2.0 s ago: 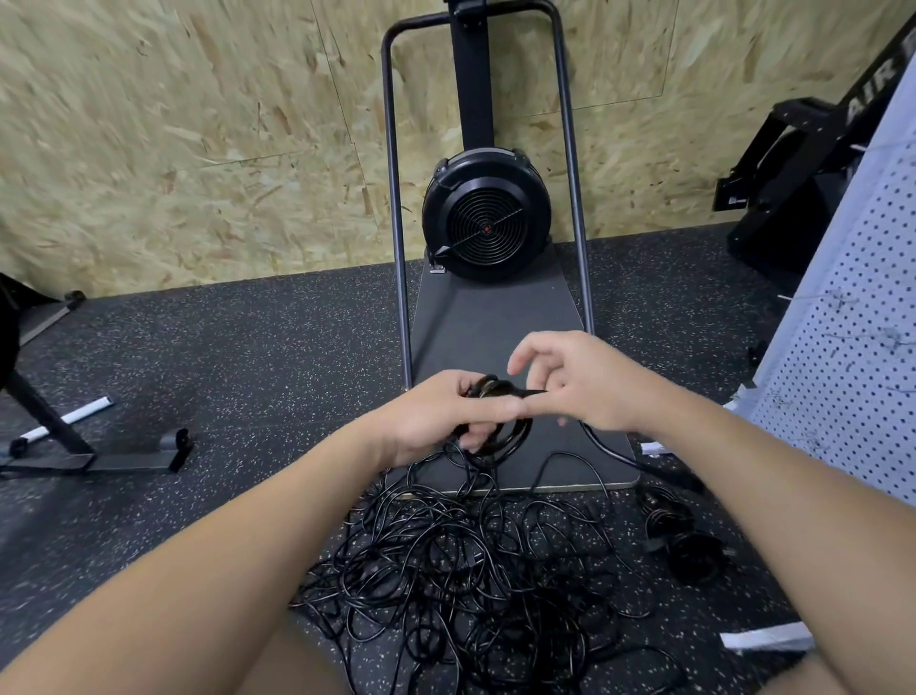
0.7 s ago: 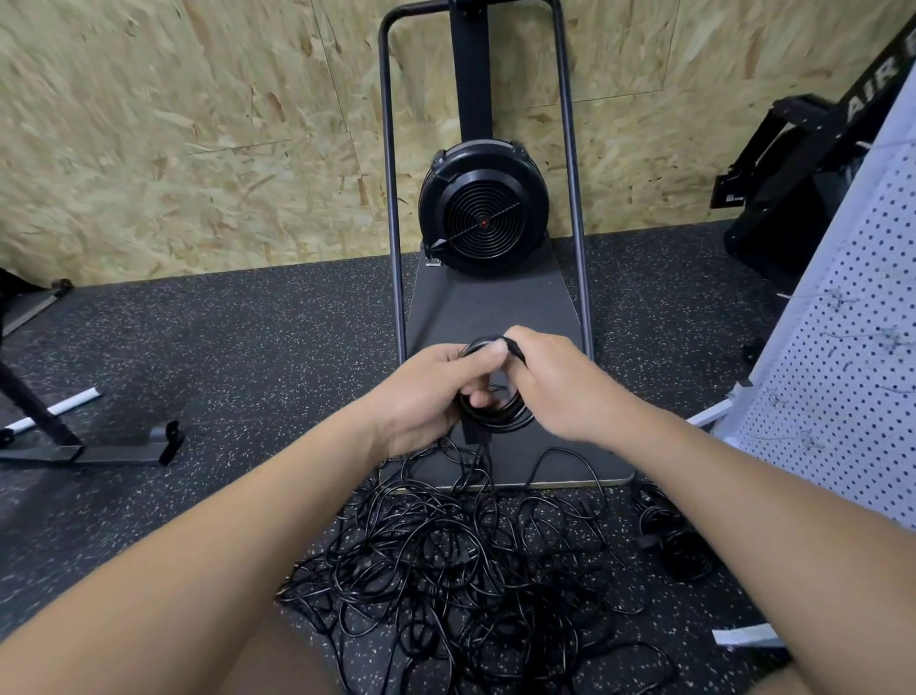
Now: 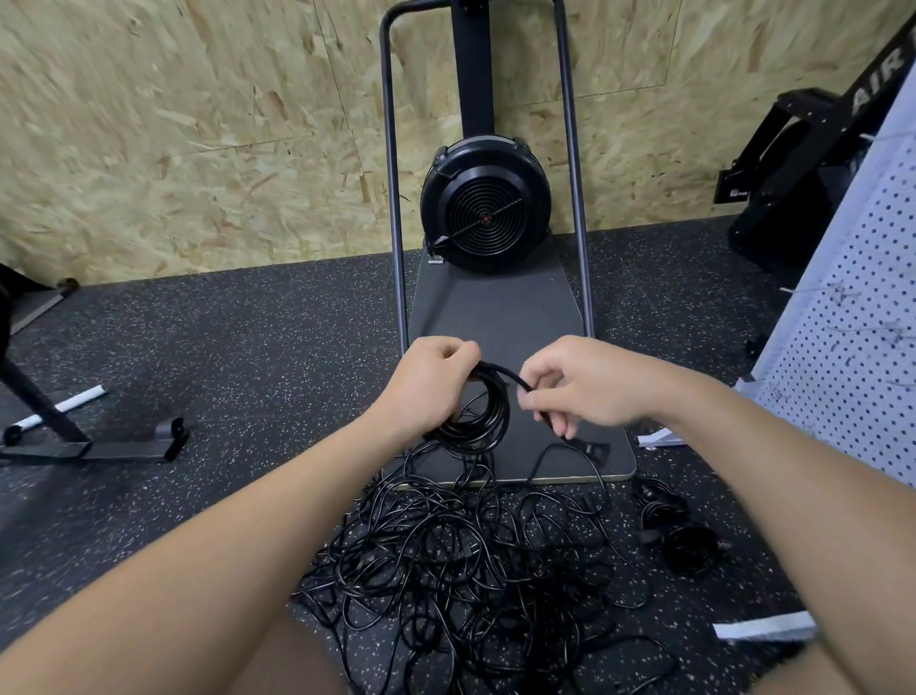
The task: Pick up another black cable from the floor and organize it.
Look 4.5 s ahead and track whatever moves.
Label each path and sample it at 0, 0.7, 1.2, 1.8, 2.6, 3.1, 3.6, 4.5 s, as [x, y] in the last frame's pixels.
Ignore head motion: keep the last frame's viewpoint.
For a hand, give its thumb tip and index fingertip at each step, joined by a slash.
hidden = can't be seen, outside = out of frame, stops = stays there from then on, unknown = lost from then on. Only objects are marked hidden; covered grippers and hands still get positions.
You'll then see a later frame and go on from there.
coiled black power cable: [474, 408] [459, 405] [487, 419] [483, 401] [452, 360] [473, 360] [468, 378] [448, 377]
left hand: [471, 349]/[459, 382] [470, 342]/[447, 358] [496, 348]/[487, 375] [475, 323]/[451, 360] [432, 287]/[435, 324] [444, 311]/[464, 333] [464, 299]/[440, 360] [451, 310]/[447, 344]
right hand: [525, 395]/[541, 410] [519, 383]/[527, 387] [522, 343]/[529, 352] [504, 388]/[486, 391] [487, 376]/[459, 359] [505, 343]/[491, 360] [492, 353]/[478, 363] [515, 375]/[512, 383]

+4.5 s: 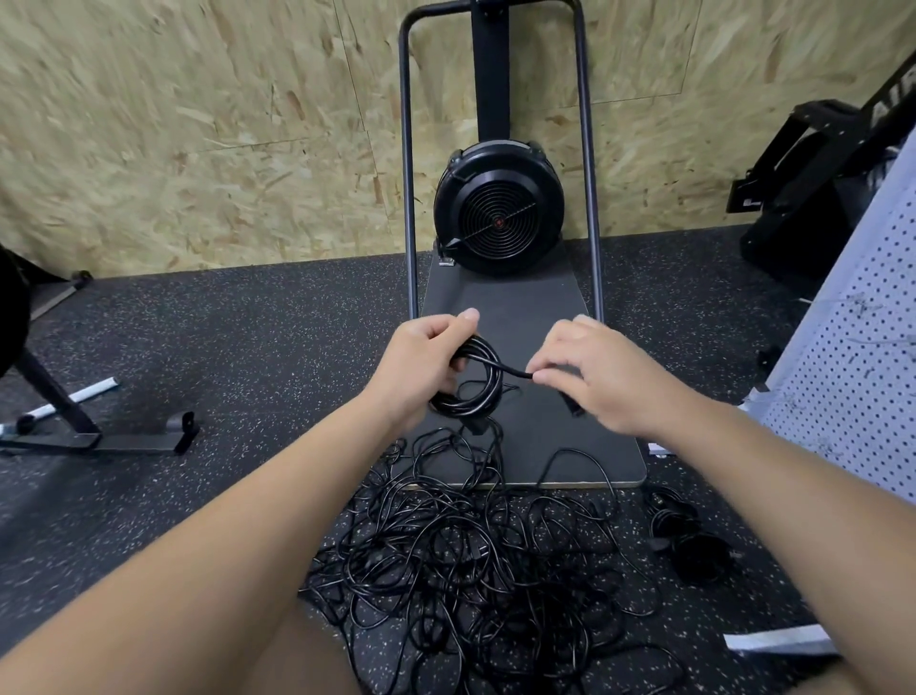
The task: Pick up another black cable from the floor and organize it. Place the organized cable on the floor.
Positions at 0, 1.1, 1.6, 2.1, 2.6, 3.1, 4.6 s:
coiled black power cable: [469, 378] [498, 380] [503, 369] [520, 386] [585, 374] [684, 504] [692, 582]
left hand: [476, 312]/[470, 345] [491, 310]/[497, 356] [480, 307]/[490, 331] [506, 315]/[530, 336] [570, 362]/[581, 358] [680, 483]/[676, 479] [525, 523]/[532, 517]
right hand: [537, 378]/[533, 386] [539, 376]/[516, 365] [493, 391]/[513, 389] [519, 411]/[517, 398] [613, 359]/[606, 363] [734, 482]/[729, 474] [584, 530]/[581, 525]

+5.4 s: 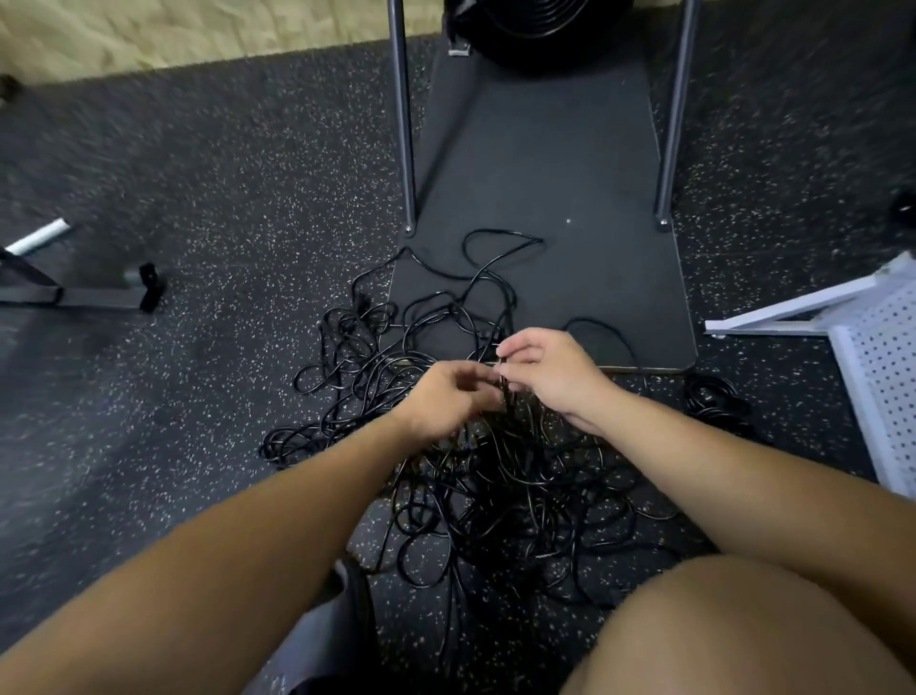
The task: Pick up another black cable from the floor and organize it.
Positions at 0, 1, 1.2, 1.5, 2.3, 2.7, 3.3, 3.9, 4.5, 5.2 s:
long black power cable: [502, 381] [545, 203] [569, 220] [556, 208] [603, 262] [580, 243] [517, 224] [553, 266] [520, 236] [475, 247]
left hand: [494, 403]/[495, 390] [502, 227]/[524, 214] [547, 303]/[578, 300] [540, 267]/[541, 286] [545, 336]/[605, 285] [566, 314]/[574, 324] [499, 110]/[528, 96] [535, 309]/[615, 270] [556, 197]/[555, 234] [470, 43]/[537, 128]
right hand: [501, 373]/[500, 361] [642, 35]/[645, 181] [684, 13]/[673, 149] [692, 4]/[670, 39] [636, 170]/[616, 214] [629, 76]/[601, 131] [522, 346]/[509, 313] [568, 178]/[558, 178] [606, 286]/[578, 240] [465, 324]/[452, 346]

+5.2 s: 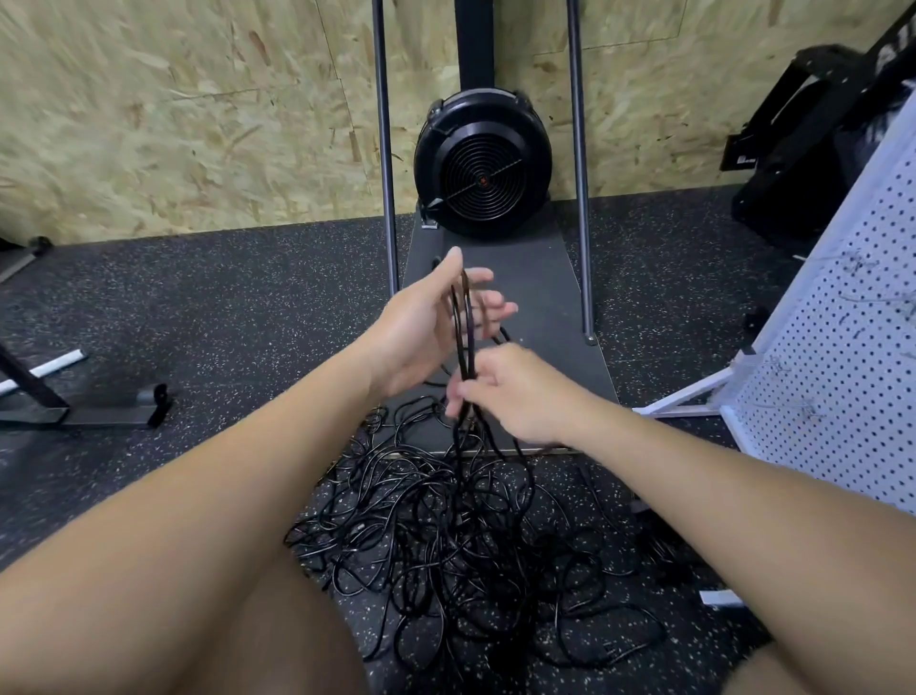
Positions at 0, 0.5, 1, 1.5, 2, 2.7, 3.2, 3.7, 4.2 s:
long black power cable: [465, 344] [518, 329] [485, 345] [471, 339] [525, 332] [520, 338] [492, 326] [523, 332] [492, 330]
left hand: [461, 257]/[492, 287] [508, 340]/[530, 384] [481, 298]/[493, 317] [459, 265]/[490, 287] [516, 398]/[533, 373] [528, 338]/[525, 359] [487, 282]/[483, 301] [518, 386]/[528, 378] [489, 297]/[497, 317]
right hand: [461, 386]/[454, 400] [555, 233]/[540, 241] [502, 407]/[500, 400] [463, 380]/[461, 396] [545, 254]/[525, 264] [518, 264]/[512, 306] [500, 387]/[491, 390] [540, 261]/[521, 247] [506, 302]/[515, 297]

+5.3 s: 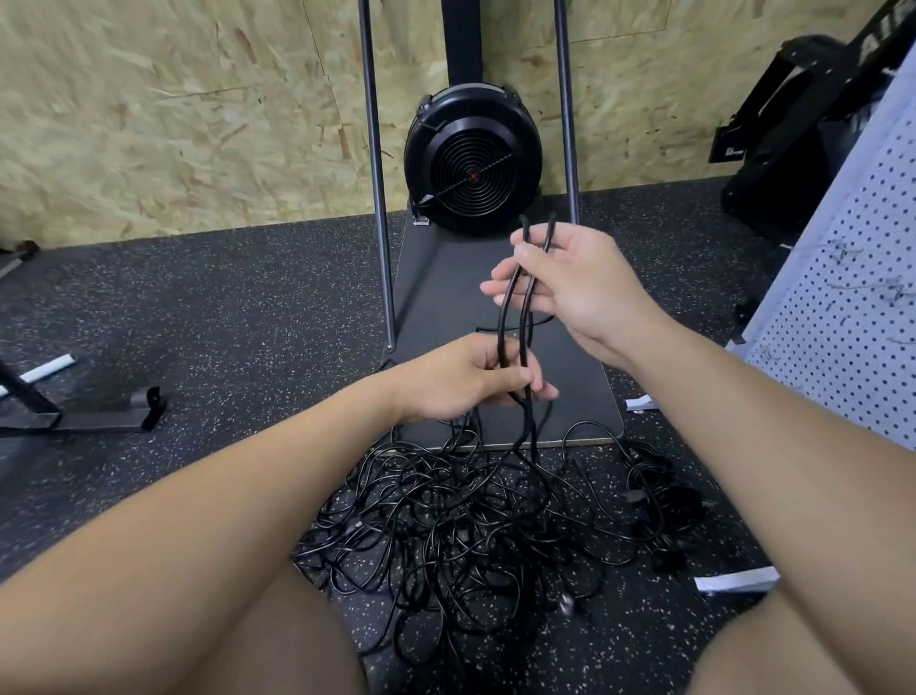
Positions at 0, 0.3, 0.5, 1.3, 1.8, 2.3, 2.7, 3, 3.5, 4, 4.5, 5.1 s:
long black power cable: [515, 332] [500, 335] [494, 336] [486, 352] [522, 334] [505, 320] [471, 339] [489, 302] [488, 316] [484, 295] [508, 306] [507, 305]
left hand: [527, 369]/[527, 386] [498, 304]/[507, 314] [480, 284]/[491, 293] [469, 320]/[482, 339] [506, 322]/[498, 335] [416, 335]/[433, 349] [464, 337]/[456, 360] [472, 334]/[461, 365] [470, 312]/[474, 345] [467, 300]/[490, 327] [520, 331]/[516, 359] [520, 325]/[533, 348]
right hand: [523, 250]/[514, 255] [538, 351]/[518, 357] [525, 407]/[517, 378] [516, 306]/[511, 320] [543, 280]/[525, 294] [564, 237]/[565, 206] [469, 349]/[458, 346] [531, 263]/[520, 283] [507, 304]/[514, 333] [499, 268]/[525, 313] [505, 225]/[507, 254] [528, 207]/[515, 253]

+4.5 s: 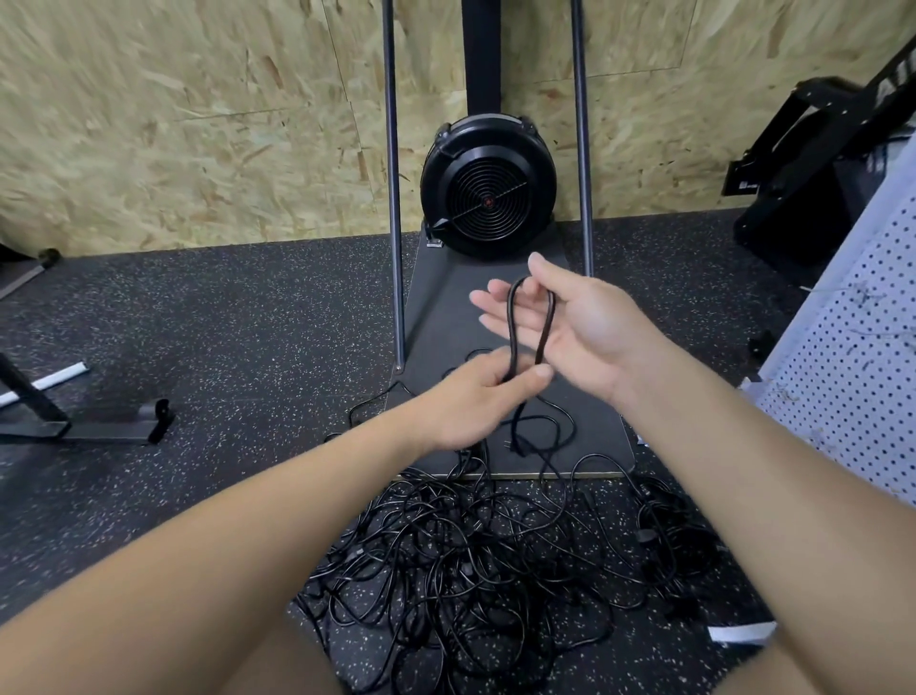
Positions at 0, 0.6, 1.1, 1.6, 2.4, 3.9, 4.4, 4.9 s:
long black power cable: [525, 344] [525, 343] [418, 342] [471, 358] [473, 330] [520, 367] [460, 347] [369, 346]
left hand: [537, 369]/[532, 398] [538, 365]/[549, 388] [429, 310]/[434, 316] [485, 306]/[491, 380] [458, 288]/[480, 353] [528, 329]/[565, 377] [463, 306]/[471, 337] [366, 302]/[372, 321]
right hand: [525, 264]/[527, 294] [549, 248]/[535, 292] [495, 469]/[485, 462] [481, 362]/[488, 387] [528, 292]/[523, 325] [547, 256]/[534, 279] [518, 406]/[493, 399] [501, 446]/[501, 445]

